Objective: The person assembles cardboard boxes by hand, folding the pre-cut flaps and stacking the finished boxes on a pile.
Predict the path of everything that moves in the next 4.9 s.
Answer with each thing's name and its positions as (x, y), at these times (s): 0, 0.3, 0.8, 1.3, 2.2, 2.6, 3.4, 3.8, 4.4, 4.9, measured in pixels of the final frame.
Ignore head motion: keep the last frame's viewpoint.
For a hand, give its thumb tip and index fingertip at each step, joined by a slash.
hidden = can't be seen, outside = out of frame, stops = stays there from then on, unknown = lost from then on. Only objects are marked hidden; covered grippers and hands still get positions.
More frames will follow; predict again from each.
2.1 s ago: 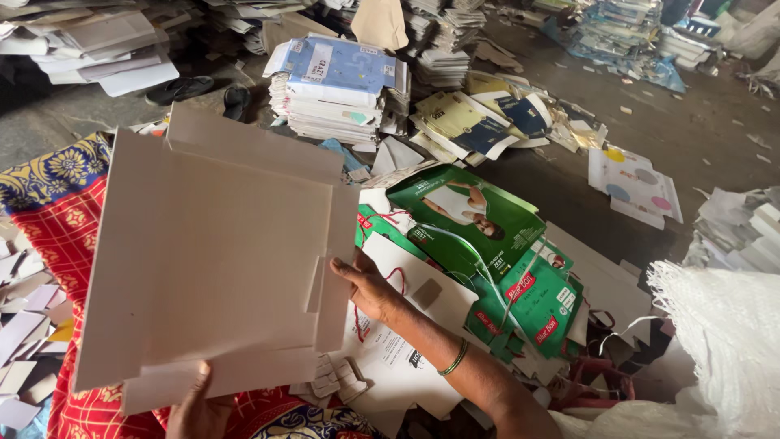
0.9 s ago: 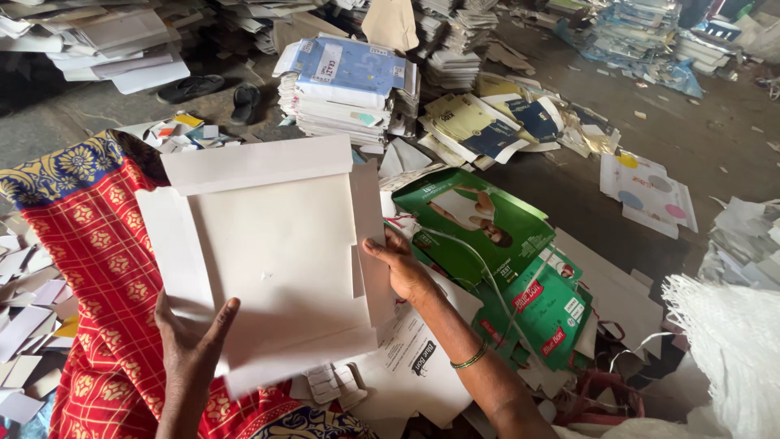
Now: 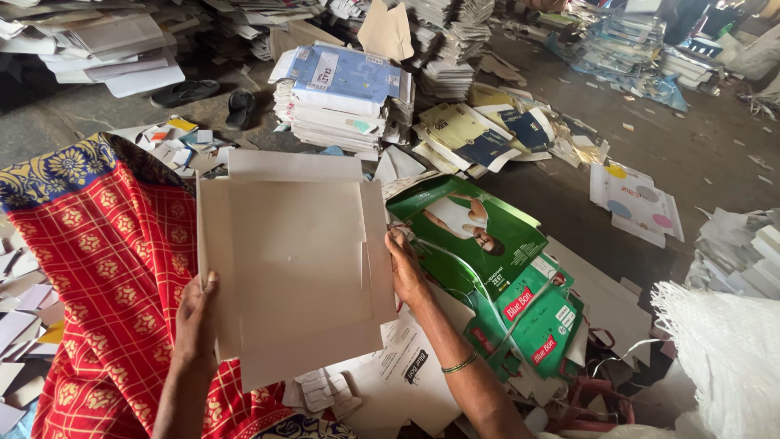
white cardboard box blank: (296, 262) (292, 265) (286, 272) (292, 254) (286, 252) (282, 259) (283, 273) (286, 279) (286, 281) (274, 275)
left hand: (213, 275)/(213, 274) (178, 283)/(176, 298) (165, 305)/(196, 308) (172, 296)/(197, 296) (169, 300)/(196, 294) (165, 304)/(185, 300) (169, 303)/(186, 292) (173, 302)/(193, 291) (174, 308)/(191, 301) (136, 317)/(154, 310)
right hand: (389, 238)/(381, 227) (389, 240)/(382, 231) (376, 246)/(375, 229) (386, 241)/(380, 226) (385, 238)/(384, 223) (382, 239)/(382, 223) (359, 244)/(378, 214) (350, 253)/(373, 223) (359, 251)/(373, 224) (384, 233)/(381, 220)

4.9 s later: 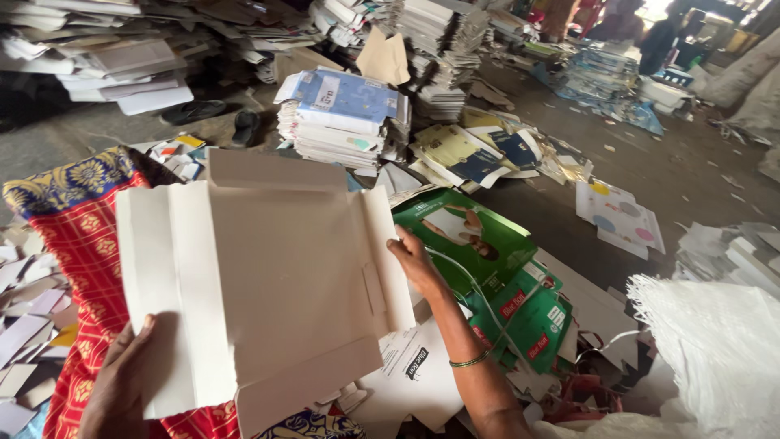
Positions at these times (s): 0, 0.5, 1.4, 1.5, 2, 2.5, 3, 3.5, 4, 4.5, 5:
white cardboard box blank: (280, 283) (286, 252) (316, 264) (321, 279) (363, 265) (344, 251) (321, 217) (215, 198) (282, 256) (298, 295) (292, 296)
left hand: (150, 323)/(166, 317) (161, 320)/(174, 313) (200, 314)/(196, 289) (198, 317)/(186, 289) (224, 324)/(216, 293) (347, 348)/(340, 279) (260, 300)/(264, 277) (154, 289)/(160, 283) (180, 303)/(188, 293) (202, 321)/(180, 330) (218, 309)/(175, 319)
right hand: (385, 242)/(382, 231) (423, 210)/(421, 194) (426, 221)/(422, 215) (426, 221)/(422, 219) (437, 222)/(436, 212) (402, 237)/(416, 212) (402, 229)/(412, 196) (378, 229)/(388, 197) (394, 230)/(392, 221) (391, 260)/(382, 253) (383, 260)/(371, 246)

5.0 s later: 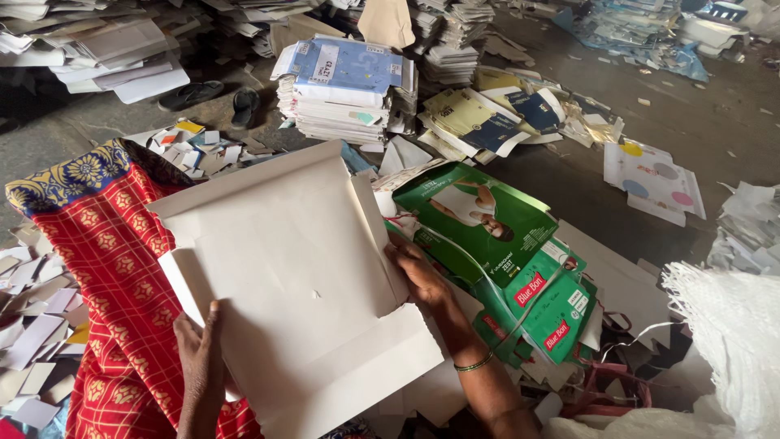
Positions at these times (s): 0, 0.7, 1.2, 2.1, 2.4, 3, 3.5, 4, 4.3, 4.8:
left hand: (220, 304)/(182, 312) (162, 328)/(174, 319) (160, 326)/(174, 312) (168, 327)/(183, 315) (167, 324)/(187, 318) (170, 328)/(179, 328) stops
right hand: (388, 247)/(376, 232) (387, 250)/(383, 235) (386, 250)/(381, 237) (384, 250)/(377, 238) (386, 248)/(378, 237) (386, 248)/(378, 241) (384, 248)/(381, 247) (384, 250)/(376, 241) (384, 251)/(376, 241) (390, 248)/(386, 235)

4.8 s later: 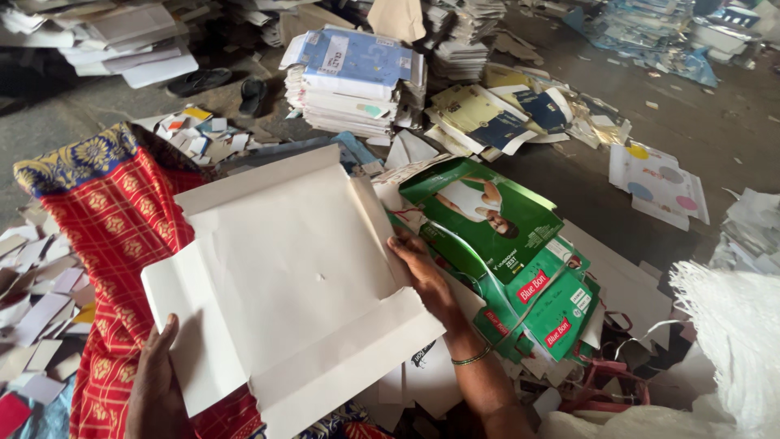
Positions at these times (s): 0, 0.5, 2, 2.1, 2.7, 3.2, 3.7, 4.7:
white cardboard box blank: (296, 284) (298, 286) (270, 287) (262, 288) (266, 288) (267, 291) (277, 263) (247, 237)
left hand: (174, 320)/(178, 315) (176, 322)/(191, 326) (132, 337)/(144, 325) (129, 339)/(141, 329) (136, 343)/(147, 332) (135, 339)/(149, 327) (128, 322)/(133, 304) (139, 311)/(120, 290)
right hand: (398, 246)/(394, 232) (403, 249)/(394, 229) (406, 242)/(396, 247) (407, 243)/(394, 250) (408, 244)/(397, 240) (402, 269)/(405, 247) (426, 228)/(418, 209) (412, 187)/(412, 177)

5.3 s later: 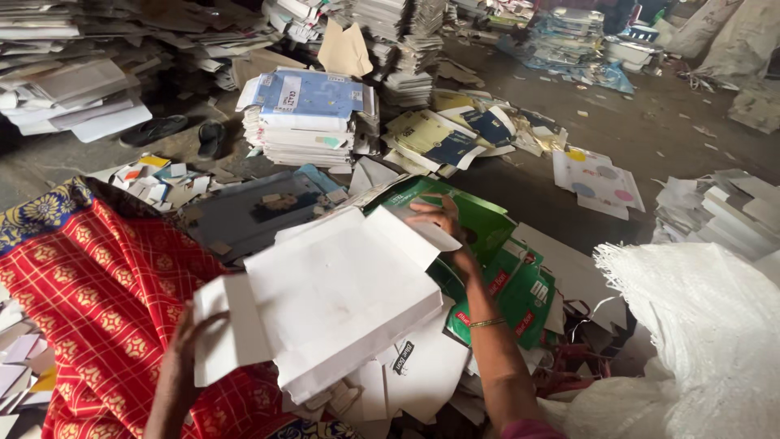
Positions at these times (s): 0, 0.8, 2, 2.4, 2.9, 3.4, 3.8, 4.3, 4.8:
white cardboard box blank: (331, 296) (317, 285) (277, 288) (276, 281) (282, 282) (289, 290) (286, 288) (332, 296) (336, 300)
left hand: (184, 314)/(222, 313) (210, 346)/(203, 331) (181, 354)/(188, 373) (189, 353)/(181, 343) (181, 359)/(181, 352) (185, 364)/(184, 356) (181, 362)/(180, 353) (213, 368)/(212, 351) (214, 362)/(218, 347)
right hand: (415, 226)/(410, 218) (412, 235)/(416, 216) (397, 241)/(404, 175) (396, 234)/(407, 176) (412, 232)/(416, 177) (407, 227)/(414, 195) (409, 222)/(418, 195) (396, 179)/(406, 116) (376, 234)/(344, 161)

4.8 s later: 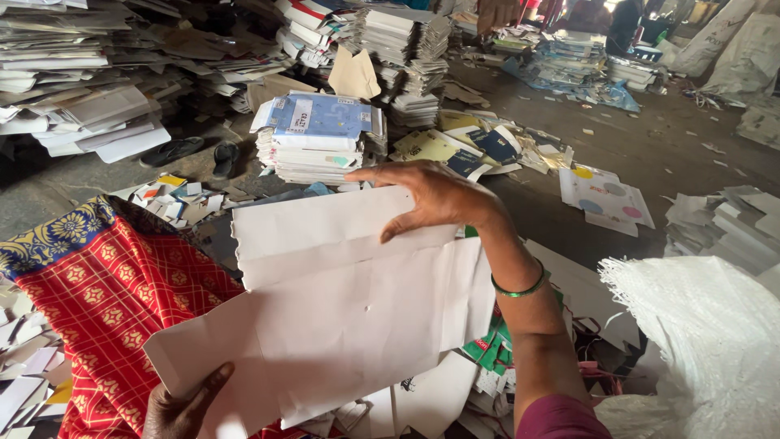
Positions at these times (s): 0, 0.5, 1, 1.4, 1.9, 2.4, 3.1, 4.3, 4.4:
white cardboard box blank: (341, 311) (310, 302) (205, 239) (178, 232) (184, 229) (181, 235) (210, 235) (259, 322) (259, 323)
left hand: (221, 374)/(225, 358) (216, 371)/(221, 363) (134, 370)/(116, 361) (127, 387)/(112, 377) (143, 358)/(131, 356) (131, 376)/(123, 379) (167, 368)/(155, 363) (139, 400)/(137, 380) (144, 401)/(143, 379)
right hand: (380, 245)/(349, 176) (352, 199)/(355, 181) (405, 196)/(415, 168) (327, 285)/(314, 274) (322, 272)/(328, 252) (328, 314)/(322, 294) (327, 280)/(332, 268) (370, 290)/(367, 283) (370, 288)/(367, 281)

